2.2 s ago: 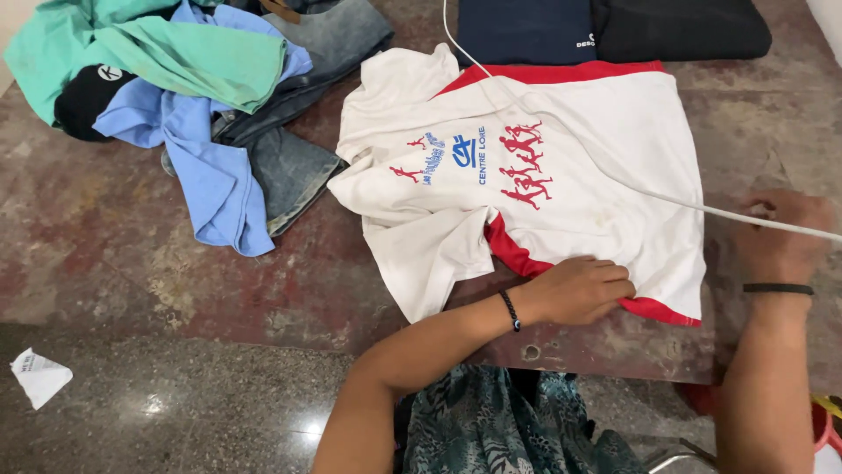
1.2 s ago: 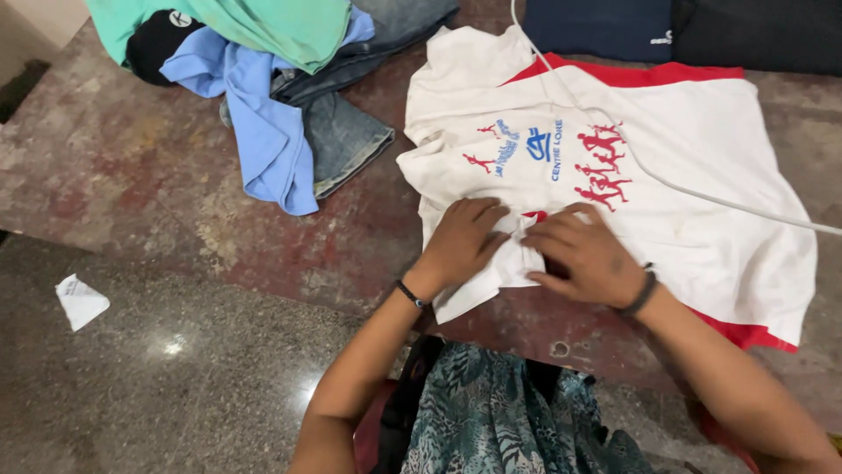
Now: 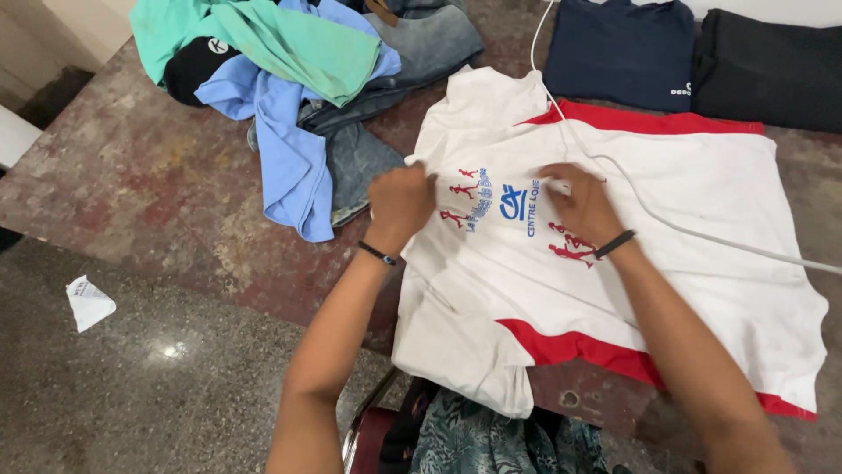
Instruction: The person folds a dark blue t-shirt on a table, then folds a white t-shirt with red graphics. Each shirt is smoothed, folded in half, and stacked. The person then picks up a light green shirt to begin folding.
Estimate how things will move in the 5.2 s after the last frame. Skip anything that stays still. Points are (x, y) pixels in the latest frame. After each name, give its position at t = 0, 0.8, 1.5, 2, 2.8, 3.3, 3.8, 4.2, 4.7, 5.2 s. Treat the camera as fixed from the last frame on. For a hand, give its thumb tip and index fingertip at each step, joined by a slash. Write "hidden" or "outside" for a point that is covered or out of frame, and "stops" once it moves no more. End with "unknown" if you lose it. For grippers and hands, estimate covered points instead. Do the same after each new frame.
white t-shirt with red side panels and graphics: (579, 237) (579, 203) (590, 195) (600, 182) (586, 197) (589, 210) (593, 216) (581, 221) (571, 220) (572, 216)
left hand: (439, 180)/(425, 182) (501, 120)/(492, 90) (618, 207)/(618, 163) (621, 190)/(618, 149) (609, 322)/(634, 310) (610, 342)/(633, 318) (492, 288)/(501, 273) (426, 298)/(432, 284) (371, 315)/(402, 291) (390, 315)/(406, 292)
right hand: (549, 192)/(542, 178) (639, 137)/(655, 111) (636, 188)/(662, 153) (661, 182)/(680, 150) (740, 317)/(746, 285) (709, 288)/(708, 270) (511, 286)/(505, 272) (479, 375)/(459, 342) (462, 373)/(448, 345) (459, 291)/(456, 287)

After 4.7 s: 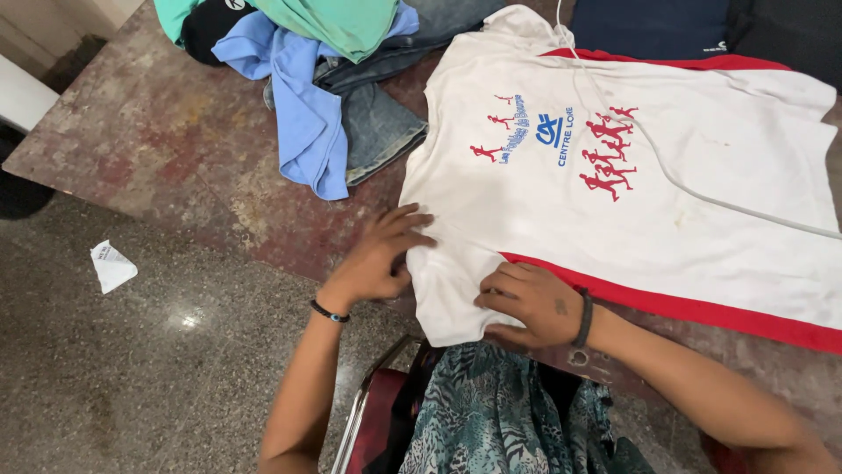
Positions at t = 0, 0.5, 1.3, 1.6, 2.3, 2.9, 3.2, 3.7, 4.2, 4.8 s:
white t-shirt with red side panels and graphics: (616, 178) (615, 175) (619, 173) (624, 176) (635, 157) (644, 154) (637, 153) (629, 132) (627, 139) (631, 142)
left hand: (400, 270)/(432, 247) (419, 271)/(436, 249) (447, 207)/(432, 185) (431, 207)/(435, 177) (580, 234)/(593, 221) (604, 224)/(602, 218) (602, 224)/(596, 216) (593, 161)/(593, 158) (704, 198)/(703, 184) (707, 164)/(712, 155)
right hand: (490, 329)/(478, 301) (489, 250)/(487, 246) (545, 212)/(535, 174) (555, 157)/(550, 138) (620, 247)/(614, 223) (735, 297)/(719, 260) (820, 305)/(820, 272) outside outside outside

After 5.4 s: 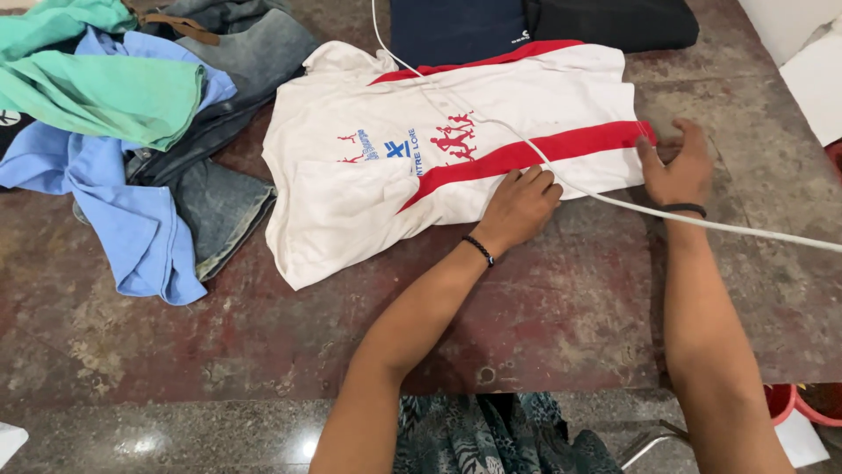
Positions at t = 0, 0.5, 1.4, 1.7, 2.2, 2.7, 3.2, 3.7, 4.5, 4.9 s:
white t-shirt with red side panels and graphics: (458, 147) (457, 148) (476, 159) (480, 162) (462, 168) (448, 164) (432, 167) (449, 170) (438, 174) (451, 185)
left hand: (553, 204)/(551, 198) (551, 207)/(556, 203) (563, 233)/(570, 229) (552, 231)/(552, 222) (392, 269)/(393, 246) (326, 241)/(303, 229) (318, 254)/(307, 226) (299, 250)/(277, 238) (377, 295)/(381, 256) (346, 307)/(364, 288)
right hand: (644, 148)/(676, 127) (630, 168)/(656, 164) (664, 160)/(691, 154) (566, 189)/(562, 173) (429, 204)/(419, 192) (357, 214)/(350, 198) (335, 135)/(330, 120) (354, 182)/(345, 164) (439, 273)/(436, 247) (483, 283)/(467, 273)

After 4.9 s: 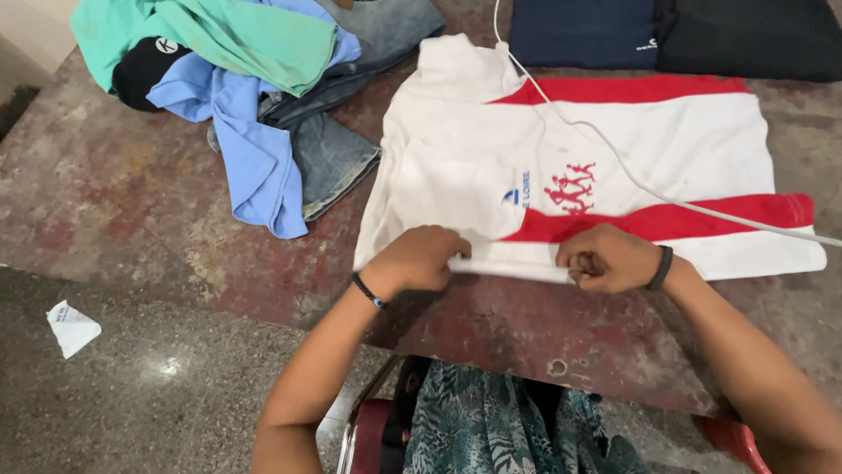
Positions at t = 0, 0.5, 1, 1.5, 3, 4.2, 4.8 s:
white t-shirt with red side panels and graphics: (572, 178) (563, 187) (565, 189) (583, 197) (577, 207) (585, 217) (582, 228)
left hand: (443, 271)/(461, 258) (575, 310)/(599, 266) (682, 299)/(696, 265) (702, 298)/(708, 289) (723, 109)/(742, 94) (454, 115)/(457, 117) (474, 115)/(455, 73)
right hand: (578, 280)/(562, 267) (733, 196)/(751, 183) (744, 234)/(797, 230) (795, 280)/(817, 256) (788, 114)/(797, 96) (523, 107)/(535, 91) (495, 127)/(523, 99)

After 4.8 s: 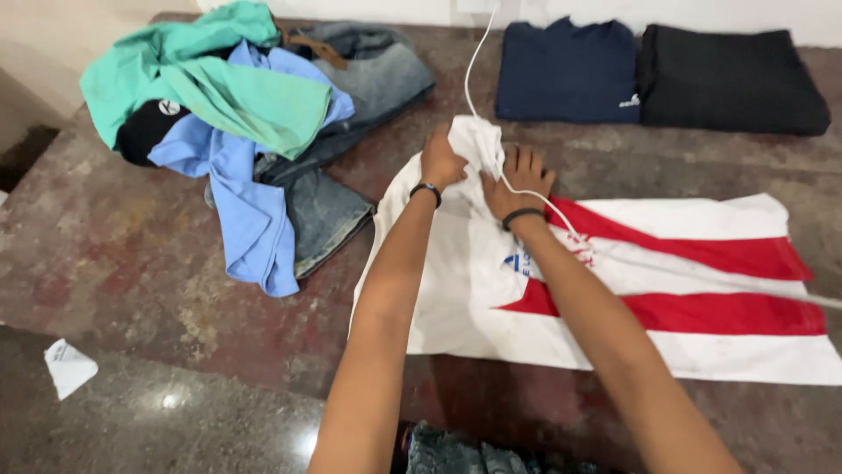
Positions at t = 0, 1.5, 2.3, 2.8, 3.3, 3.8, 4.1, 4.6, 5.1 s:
white t-shirt with red side panels and graphics: (579, 276) (586, 289) (591, 291) (583, 281) (583, 287) (576, 276) (587, 285) (591, 288) (582, 285)
left hand: (467, 162)/(447, 122) (391, 207)/(375, 220) (381, 213)/(371, 200) (569, 283)/(572, 243) (566, 280)/(581, 260) (662, 260)/(667, 255) (690, 282)/(704, 272) (693, 297)/(697, 281) (686, 299)/(689, 269)
right hand: (487, 175)/(515, 147) (485, 300)/(468, 280) (474, 319)/(446, 296) (609, 270)/(596, 247) (777, 265)/(789, 256) (790, 253)/(795, 249) outside (705, 252)/(699, 230) (796, 224)/(822, 215)

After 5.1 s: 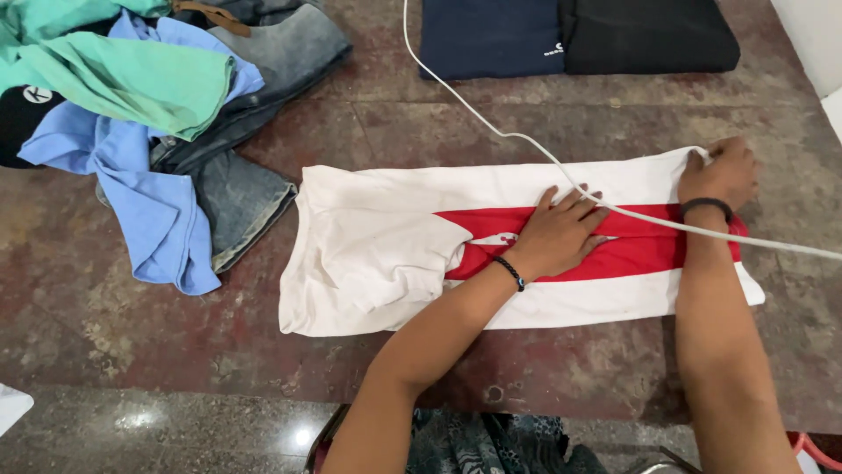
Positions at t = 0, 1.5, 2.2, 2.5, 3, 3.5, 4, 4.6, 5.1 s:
white t-shirt with red side panels and graphics: (513, 244) (499, 246) (503, 243) (498, 241) (516, 236) (517, 236) (515, 234) (505, 235) (465, 254)
left hand: (600, 242)/(601, 213) (350, 306)/(351, 277) (327, 235)/(323, 227) (434, 239)/(438, 218) (519, 236)/(522, 196) (599, 255)/(614, 221) (626, 262)/(631, 226) (589, 186)/(586, 191) (529, 189)/(530, 183)
right hand: (695, 159)/(715, 147) (420, 302)/(402, 277) (411, 218)/(413, 204) (462, 226)/(451, 191) (559, 202)/(554, 178) (637, 191)/(645, 172) (690, 205)/(727, 206) (609, 201)/(621, 187) (537, 229)/(543, 207)

